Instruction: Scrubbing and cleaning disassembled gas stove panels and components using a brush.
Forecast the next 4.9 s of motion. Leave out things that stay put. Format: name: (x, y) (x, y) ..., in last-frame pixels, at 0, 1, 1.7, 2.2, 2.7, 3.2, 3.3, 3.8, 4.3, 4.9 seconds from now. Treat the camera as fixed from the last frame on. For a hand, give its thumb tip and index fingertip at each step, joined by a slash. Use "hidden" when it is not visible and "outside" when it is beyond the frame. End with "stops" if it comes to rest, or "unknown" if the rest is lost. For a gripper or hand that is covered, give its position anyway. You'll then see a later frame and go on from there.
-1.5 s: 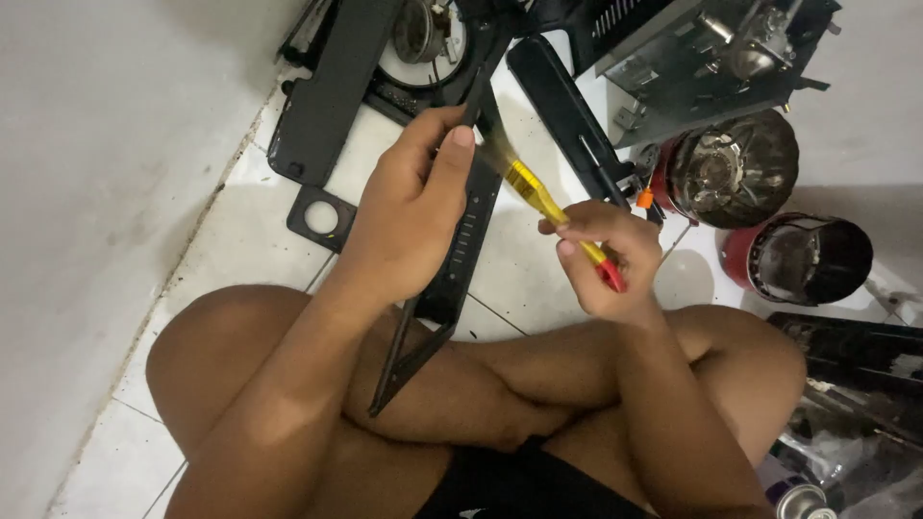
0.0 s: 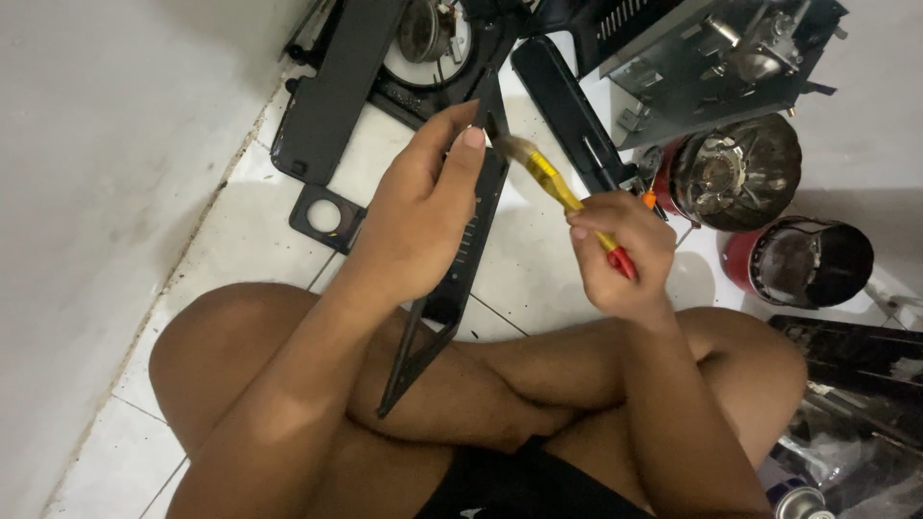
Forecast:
yellow paintbrush with red handle tip: (565, 199) (556, 208) (550, 211) (520, 238) (528, 224) (535, 216) (536, 215) (530, 211) (524, 206) (539, 225)
right hand: (573, 226)/(572, 220) (569, 244)/(553, 232) (554, 249)/(541, 236) (525, 265)/(508, 257) (533, 251)/(517, 247) (542, 246)/(529, 238) (545, 247)/(532, 237) (533, 238)/(522, 230) (525, 235)/(511, 224) (546, 245)/(537, 236)

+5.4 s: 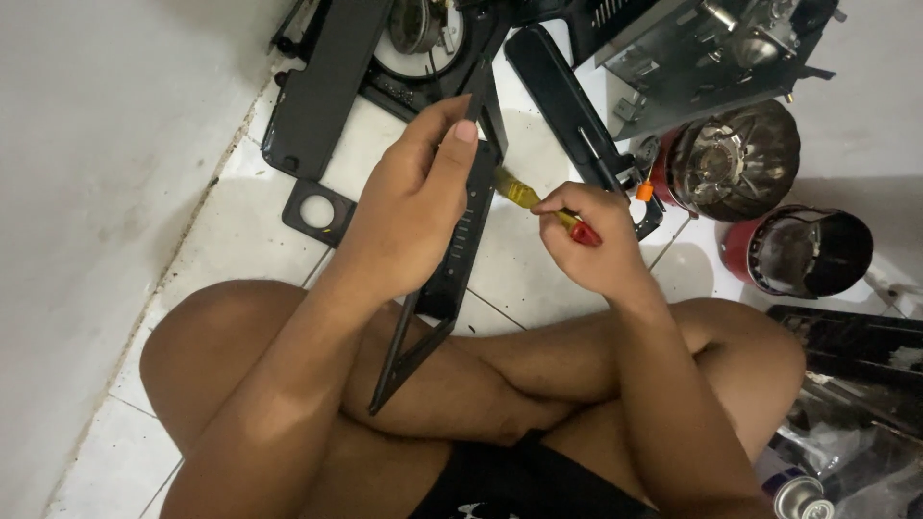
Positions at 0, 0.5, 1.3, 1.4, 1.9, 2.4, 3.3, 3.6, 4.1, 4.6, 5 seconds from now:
yellow paintbrush with red handle tip: (541, 206) (529, 225) (513, 268) (523, 247) (574, 169) (557, 172) (552, 183) (556, 184) (533, 186) (503, 255) (524, 192)
right hand: (547, 223)/(538, 214) (535, 239)/(524, 234) (528, 269)/(513, 274) (539, 241)/(522, 248) (568, 185)/(559, 174) (566, 186)/(551, 174) (561, 199)/(546, 185) (565, 210)/(559, 199) (524, 215)/(517, 199) (497, 256)/(490, 263) (518, 209)/(511, 207)

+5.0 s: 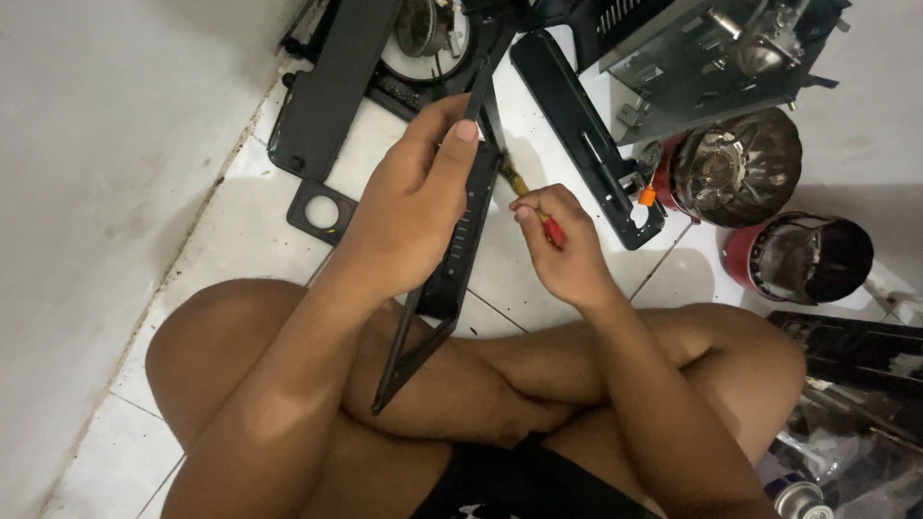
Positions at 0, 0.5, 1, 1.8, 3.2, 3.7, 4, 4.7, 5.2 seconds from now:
yellow paintbrush with red handle tip: (526, 196) (525, 225) (533, 199) (581, 178) (553, 176) (556, 175) (557, 176) (629, 241) (710, 315)
black open stove frame with vented side: (453, 239) (452, 240) (452, 240) (453, 239) (450, 238) (451, 240) (449, 238) (499, 243) (581, 280)
left hand: (467, 134)/(485, 108) (463, 131)/(480, 108) (469, 131)/(488, 110) (466, 134)/(488, 108) (456, 131)/(480, 107) (458, 133)/(481, 110) (457, 133)/(479, 110) (549, 230)/(575, 163) (624, 337)/(676, 278)
right hand: (520, 212)/(514, 210) (534, 225)/(522, 231) (540, 210)/(529, 209) (612, 231)/(598, 215) (578, 177)/(560, 176) (585, 205)/(567, 196) (569, 181)/(553, 178) (616, 236)/(560, 221) (691, 295)/(659, 276)

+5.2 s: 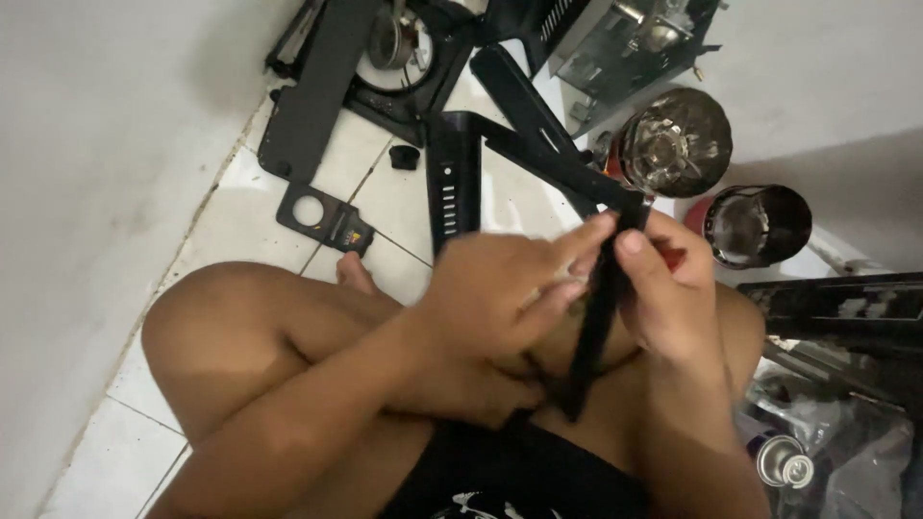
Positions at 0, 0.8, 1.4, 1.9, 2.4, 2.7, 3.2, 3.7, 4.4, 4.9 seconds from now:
yellow paintbrush with red handle tip: (649, 259) (635, 222) (627, 200) (662, 195) (665, 231) (641, 207) (581, 197) (535, 199) (502, 195) (518, 188)
black open stove frame with vented side: (531, 238) (477, 182) (480, 167) (494, 165) (489, 160) (491, 151) (488, 148) (485, 146) (480, 147) (489, 152)
left hand: (573, 286)/(602, 217) (340, 87)/(354, 71) (398, 115)/(408, 119) (411, 119)/(405, 138) (412, 113)/(402, 139) (410, 108)/(407, 137) (407, 104)/(399, 135) (403, 103)/(395, 134) (395, 97)/(393, 130) (404, 106)/(401, 141)
right hand: (628, 242)/(603, 232) (635, 197)/(612, 193) (610, 169)/(588, 166) (645, 186)/(638, 157) (722, 253)/(665, 235) (676, 235)/(630, 228) (583, 184)/(566, 195) (520, 205)/(514, 201) (502, 208)/(490, 194) (505, 199)/(500, 190)

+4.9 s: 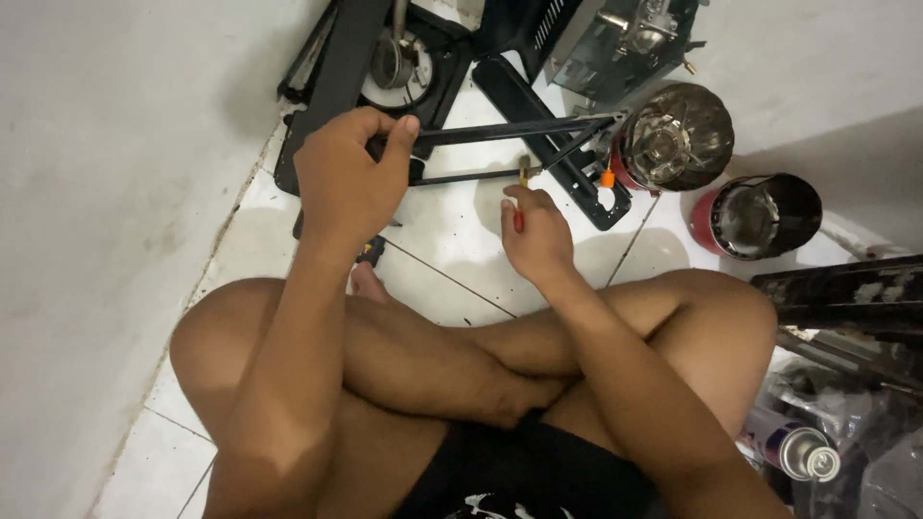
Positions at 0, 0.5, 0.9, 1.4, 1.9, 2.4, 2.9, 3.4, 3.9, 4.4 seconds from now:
yellow paintbrush with red handle tip: (522, 192) (468, 224) (467, 227) (560, 195) (701, 189) (605, 191) (588, 192) (556, 230) (576, 215) (620, 211)
right hand: (509, 202)/(506, 195) (462, 238)/(458, 230) (484, 263)/(459, 257) (576, 210)/(549, 212) (703, 227)/(695, 217) (615, 218)/(584, 214) (593, 220)/(567, 219) (554, 265)/(535, 261) (567, 253)/(548, 243) (608, 249)/(588, 242)

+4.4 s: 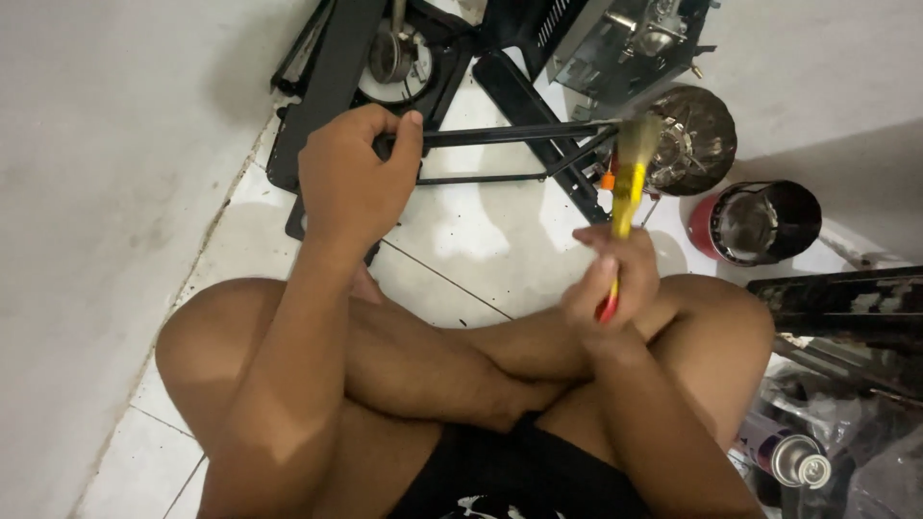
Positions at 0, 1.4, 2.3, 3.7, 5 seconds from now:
yellow paintbrush with red handle tip: (623, 216) (550, 197) (536, 204) (510, 214) (508, 213)
black open stove frame with vented side: (479, 154) (471, 147) (447, 159) (194, 94) (197, 93)
left hand: (401, 115)/(408, 149) (400, 115)/(395, 140) (373, 152)/(374, 144) (126, 127)/(120, 138) (152, 119)/(91, 76)
right hand: (611, 255)/(589, 246) (546, 200)/(533, 206) (528, 198)/(521, 203) (504, 214)/(498, 218) (500, 216)/(494, 216)

